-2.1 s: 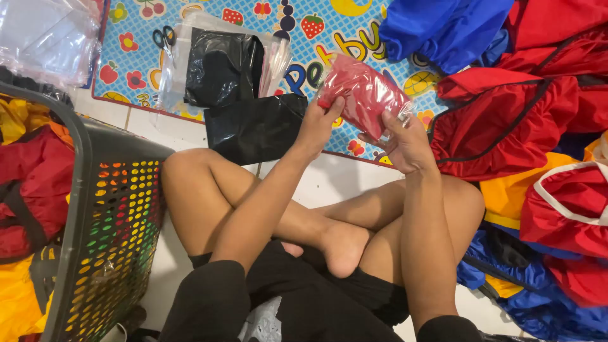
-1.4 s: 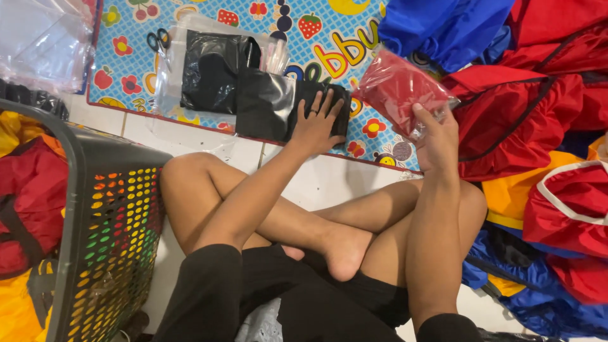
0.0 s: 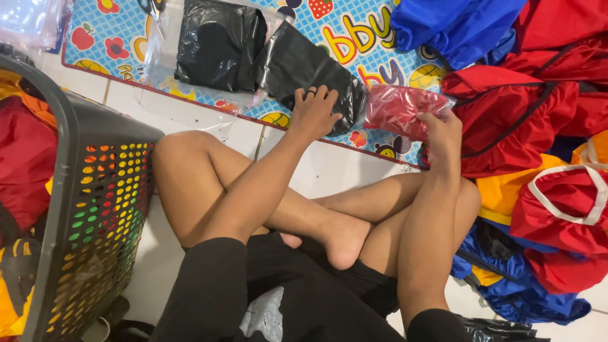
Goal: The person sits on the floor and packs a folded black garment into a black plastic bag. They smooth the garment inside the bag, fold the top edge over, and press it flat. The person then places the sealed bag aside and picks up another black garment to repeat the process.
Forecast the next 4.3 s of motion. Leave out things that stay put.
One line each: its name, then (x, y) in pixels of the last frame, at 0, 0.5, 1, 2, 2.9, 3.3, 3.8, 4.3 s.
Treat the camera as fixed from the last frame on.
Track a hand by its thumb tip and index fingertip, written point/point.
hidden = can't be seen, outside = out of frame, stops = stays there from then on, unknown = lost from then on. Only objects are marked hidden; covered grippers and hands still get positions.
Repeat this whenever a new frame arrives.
red garment in clear plastic sleeve: (406, 111) (383, 125) (381, 114) (369, 118) (376, 111) (379, 114) hidden hidden
black plastic mailer bag: (312, 78) (310, 78) (303, 86) (311, 77) (341, 51) (347, 57) (354, 62) (361, 69)
left hand: (339, 114)/(332, 105) (332, 104)/(331, 107) (339, 110)/(336, 111) (370, 89)/(370, 66) (322, 77)/(325, 72) (351, 65)/(335, 72) (371, 80)/(347, 73) (359, 65)/(341, 70)
right hand: (420, 111)/(426, 105) (397, 122)/(403, 120) (391, 117)/(398, 110) (357, 116)/(364, 114) (369, 103)/(372, 102) (367, 109)/(370, 111) (368, 105)/(368, 110) (372, 101)/(373, 96)

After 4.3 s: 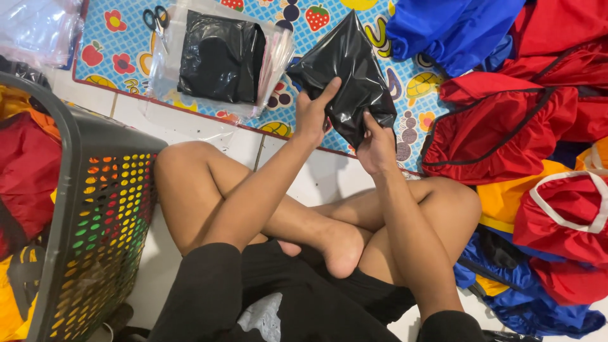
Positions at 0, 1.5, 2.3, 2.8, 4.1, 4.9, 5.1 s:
black plastic mailer bag: (345, 78) (340, 108) (358, 80) (364, 85) (371, 88) (354, 83) (353, 85)
left hand: (345, 74)/(331, 79) (318, 100)/(318, 89) (309, 80)/(314, 70) (319, 84)/(328, 93) (334, 85)/(340, 87) (352, 103)/(353, 77) (350, 99)/(348, 71)
right hand: (363, 108)/(364, 103) (410, 106)/(395, 112) (395, 121)/(398, 106) (427, 130)/(476, 71) (414, 94)/(404, 96) (359, 101)/(370, 81) (359, 102)/(370, 80)

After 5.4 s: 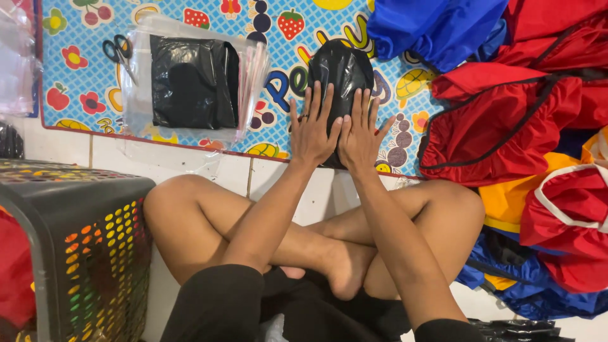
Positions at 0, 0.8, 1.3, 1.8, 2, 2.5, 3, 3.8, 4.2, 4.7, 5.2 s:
black plastic mailer bag: (341, 98) (341, 103) (338, 109) (352, 80) (349, 70) (337, 112) stops
left hand: (342, 117)/(333, 86) (340, 120)/(330, 90) (317, 85)/(303, 84) (308, 68)/(307, 72) (296, 78)/(297, 74) (293, 138)/(317, 119) (283, 82)/(291, 87) (326, 55)/(331, 36) (334, 77)/(335, 51) (331, 73)/(328, 44) (336, 73)/(331, 45)
right hand: (347, 117)/(359, 91) (347, 119)/(358, 94) (370, 90)/(373, 93) (398, 85)/(402, 83) (379, 106)/(388, 93) (368, 142)/(350, 133) (348, 96)/(346, 84) (313, 88)/(328, 59) (334, 83)/(343, 57) stops

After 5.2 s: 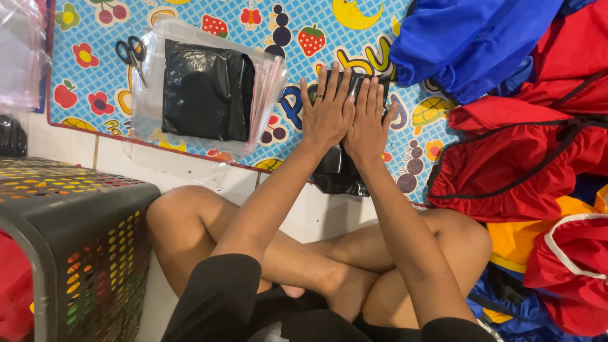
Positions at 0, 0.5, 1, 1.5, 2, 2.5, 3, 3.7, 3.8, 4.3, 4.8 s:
black plastic mailer bag: (349, 133) (350, 143) (349, 141) (350, 145) (351, 138) (352, 139) (350, 143) (354, 134) (356, 136) (360, 125) (347, 131)
left hand: (352, 98)/(349, 69) (334, 98)/(334, 70) (334, 108)/(340, 81) (345, 107)/(346, 76) (357, 108)/(362, 79) (356, 108)/(361, 81) (320, 115)/(336, 90) (311, 151)/(318, 152) (315, 148)/(317, 143) (329, 138)/(332, 138) (322, 133)/(325, 135)
right hand: (351, 104)/(365, 81) (382, 109)/(386, 87) (380, 112)/(389, 88) (374, 112)/(388, 87) (357, 111)/(377, 88) (358, 112)/(375, 88) (392, 136)/(387, 102) (386, 169)/(386, 163) (392, 161)/(392, 155) (398, 155)/(405, 128) (375, 148)/(375, 154)

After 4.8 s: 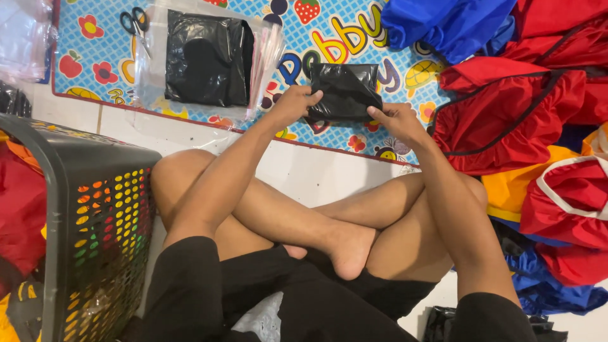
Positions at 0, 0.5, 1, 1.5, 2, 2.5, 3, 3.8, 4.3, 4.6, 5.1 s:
black plastic mailer bag: (344, 93) (344, 101) (344, 90) (346, 82) (347, 81) (360, 55) (349, 87) (348, 93) (348, 92) (351, 85) (345, 87)
left hand: (321, 93)/(323, 97) (318, 85)/(321, 95) (312, 68)/(314, 76) (315, 56)/(315, 63) (317, 51)/(316, 57) (333, 78)/(333, 75) (319, 105)/(318, 111) (321, 79)/(319, 90) (322, 69)/(318, 77) (322, 65)/(318, 71) (315, 61)/(312, 68)
right hand: (372, 111)/(372, 118) (408, 74)/(380, 89) (382, 84)/(376, 91) (379, 83)/(374, 92) (362, 108)/(366, 108) (369, 95)/(378, 68) (362, 115)/(367, 119) (382, 77)/(375, 83) (382, 78)/(375, 88) (382, 64)/(379, 70) (373, 67)/(375, 78)

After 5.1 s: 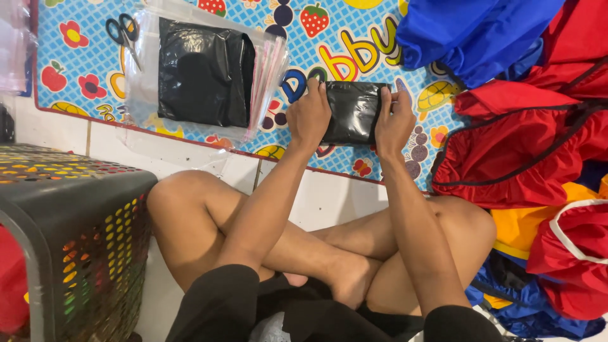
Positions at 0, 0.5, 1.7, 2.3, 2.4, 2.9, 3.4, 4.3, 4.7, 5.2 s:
black plastic mailer bag: (353, 113) (353, 117) (357, 122) (349, 120) (349, 123) (342, 120) (337, 126) (344, 127) (354, 127) (356, 126)
left hand: (323, 85)/(319, 91) (364, 116)/(370, 90) (364, 120)/(366, 90) (358, 119)/(361, 92) (350, 111)/(352, 84) (306, 97)/(307, 107) (311, 84)/(314, 103) (358, 120)/(367, 96) (363, 124)/(366, 95) (368, 126)/(369, 96)
right hand: (386, 92)/(387, 103) (379, 96)/(383, 107) (380, 99)/(382, 107) (350, 121)/(350, 90) (350, 118)/(355, 89) (344, 116)/(352, 87) (343, 123)/(355, 97) (340, 128)/(352, 97) (366, 114)/(364, 92) (385, 105)/(378, 112)

